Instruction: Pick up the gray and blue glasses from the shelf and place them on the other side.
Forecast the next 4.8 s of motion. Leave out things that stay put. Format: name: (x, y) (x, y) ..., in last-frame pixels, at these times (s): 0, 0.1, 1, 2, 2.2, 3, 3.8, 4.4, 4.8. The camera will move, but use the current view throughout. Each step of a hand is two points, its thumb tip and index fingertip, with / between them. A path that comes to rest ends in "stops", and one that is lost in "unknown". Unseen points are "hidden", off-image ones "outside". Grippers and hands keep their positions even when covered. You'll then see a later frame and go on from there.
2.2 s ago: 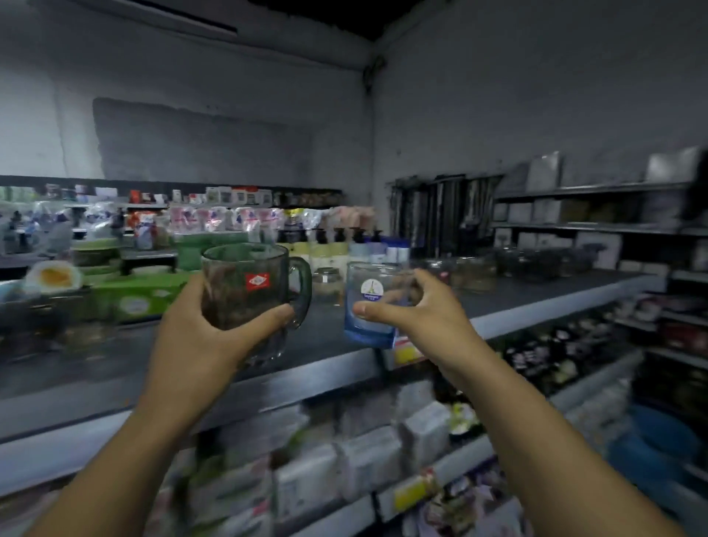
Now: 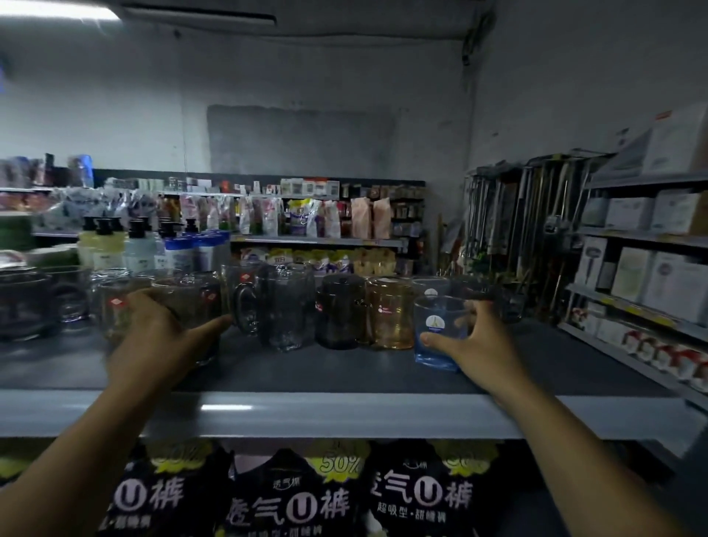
large gray glass mug with red sticker: hidden (194, 319) (208, 310) (217, 310) (219, 311) (232, 310) (214, 316) (232, 311) (235, 311)
blue glass with white sticker: (441, 333) (441, 331) (445, 324) (444, 317) stops
right hand: (421, 334)/(455, 306) (422, 336)/(459, 301) (444, 325)/(446, 306) (451, 325)/(462, 293) (451, 323)/(468, 293) (446, 324)/(465, 310) stops

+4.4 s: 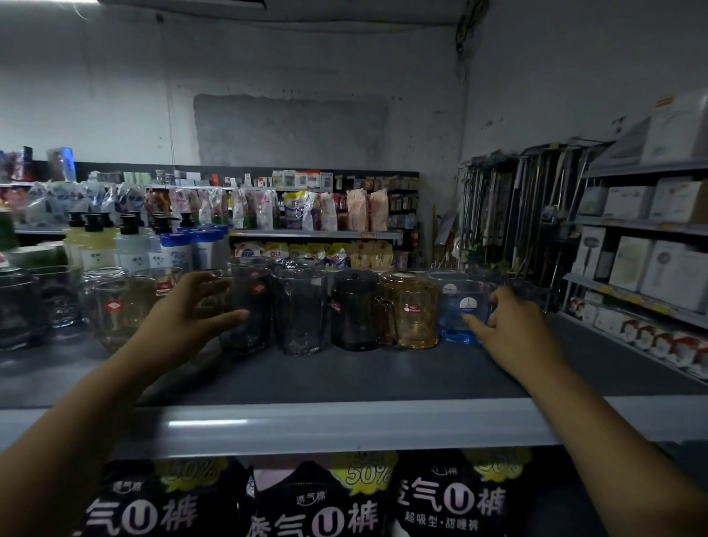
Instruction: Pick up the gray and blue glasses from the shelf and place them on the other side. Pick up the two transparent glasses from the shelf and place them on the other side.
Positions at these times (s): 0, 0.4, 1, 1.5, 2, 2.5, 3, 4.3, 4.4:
left hand: (245, 323)/(221, 279) (247, 322)/(220, 282) outside unknown
right hand: (467, 317)/(490, 308) (467, 317)/(491, 308) outside unknown

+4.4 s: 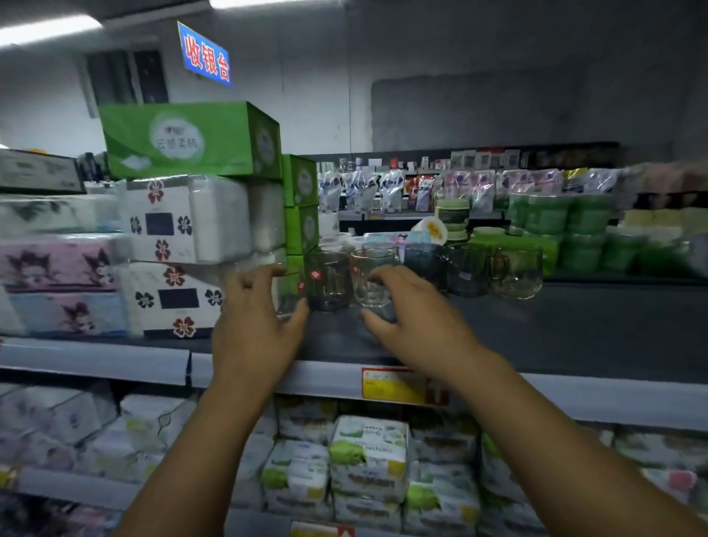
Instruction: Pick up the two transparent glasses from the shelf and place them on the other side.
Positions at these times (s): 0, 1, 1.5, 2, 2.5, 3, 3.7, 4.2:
clear glass with red sticker: (283, 293) (284, 301) (289, 306) (367, 276) outside outside outside outside
smoky transparent glass with red sticker: (327, 280) (342, 298) (357, 303) (466, 275) outside outside outside outside
left hand: (307, 300)/(285, 275) (303, 305)/(271, 288) (319, 318)/(277, 278) (394, 298)/(372, 255) outside outside outside outside
right hand: (361, 310)/(367, 277) (331, 302)/(346, 265) (339, 314)/(358, 283) (446, 282)/(462, 263) outside outside outside outside

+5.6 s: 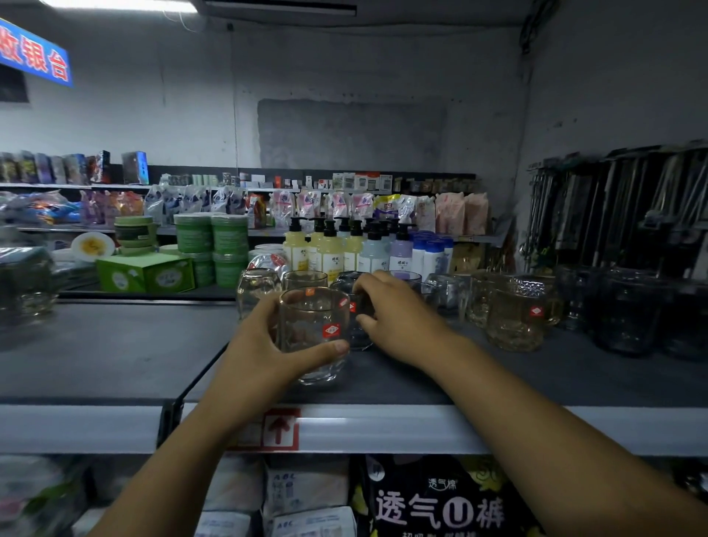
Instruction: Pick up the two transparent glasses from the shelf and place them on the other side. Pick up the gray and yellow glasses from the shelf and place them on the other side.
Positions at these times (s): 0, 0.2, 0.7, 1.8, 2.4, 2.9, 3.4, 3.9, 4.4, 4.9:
clear glass with red sticker: (313, 334) (329, 332) (477, 341) (477, 318) (470, 316) hidden hidden hidden hidden hidden
yellow glass mug with orange sticker: outside outside outside outside outside outside outside outside outside (9, 297)
left hand: (343, 353)/(314, 296) (358, 351)/(328, 292) (498, 375)/(458, 302) (429, 305)/(424, 292) (429, 307)/(426, 290) (369, 308)/(370, 290) (1, 311)/(0, 299) outside outside outside
right hand: (358, 314)/(356, 295) (374, 284)/(371, 282) (472, 327)/(480, 299) (471, 318)/(472, 301) (466, 315)/(466, 301) (410, 314)/(411, 291) (51, 305)/(82, 274) outside/(0, 264) outside/(9, 280) outside/(43, 270)

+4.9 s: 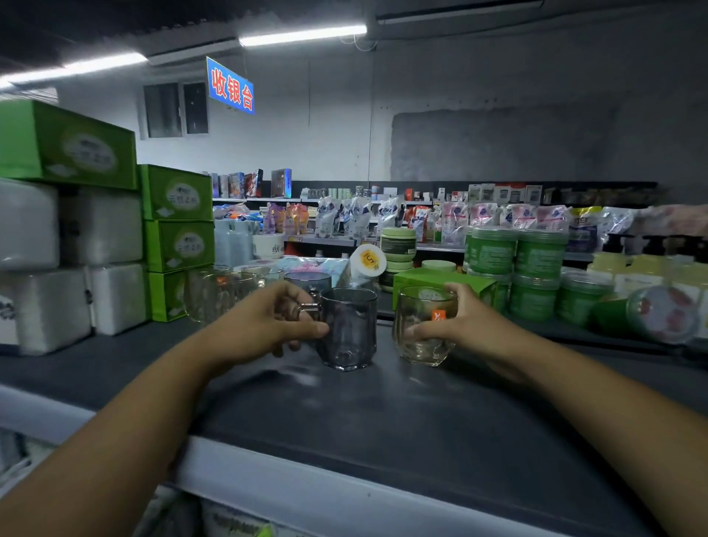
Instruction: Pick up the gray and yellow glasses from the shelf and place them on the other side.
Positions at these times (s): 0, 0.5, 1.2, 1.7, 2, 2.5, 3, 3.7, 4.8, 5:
small gray faceted glass mug: (347, 329) (349, 326) (508, 297) outside outside outside outside outside hidden hidden
yellow glass mug with orange sticker: (426, 326) (428, 326) (663, 297) outside outside outside outside outside hidden hidden
left hand: (329, 333)/(313, 311) (322, 308)/(316, 331) (440, 258)/(417, 290) outside outside outside outside outside unknown
right hand: (404, 339)/(433, 292) (403, 336)/(426, 304) (628, 293)/(632, 261) outside outside outside outside outside unknown

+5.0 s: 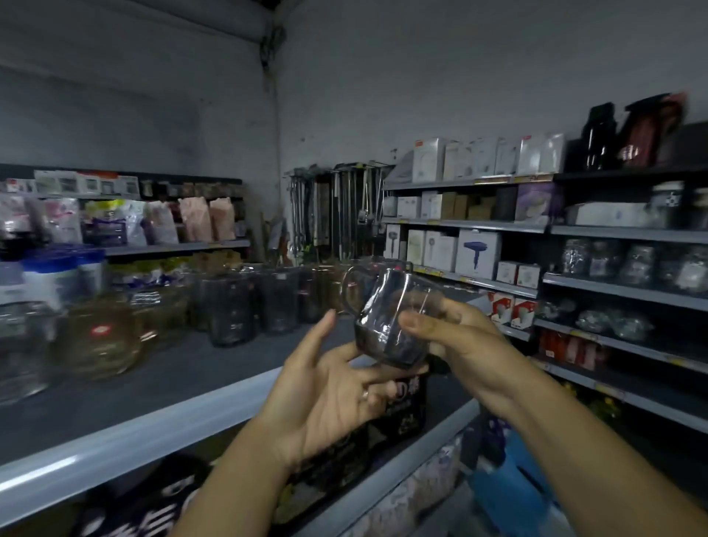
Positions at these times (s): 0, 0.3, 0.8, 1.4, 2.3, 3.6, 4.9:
small gray faceted glass mug: (396, 318) (444, 283) (445, 252) (432, 265) (412, 265) (402, 269) hidden
left hand: (344, 310)/(404, 338) (426, 274)/(459, 280) (471, 258)/(435, 245) (422, 265)/(408, 254) (395, 240)/(389, 239) (379, 254)/(380, 258) (502, 378)/(485, 372)
right hand: (394, 325)/(394, 305) (458, 287)/(447, 272) (464, 245)/(461, 253) (439, 250)/(441, 256) (412, 254)/(411, 250) (399, 264)/(402, 263) (518, 364)/(498, 360)

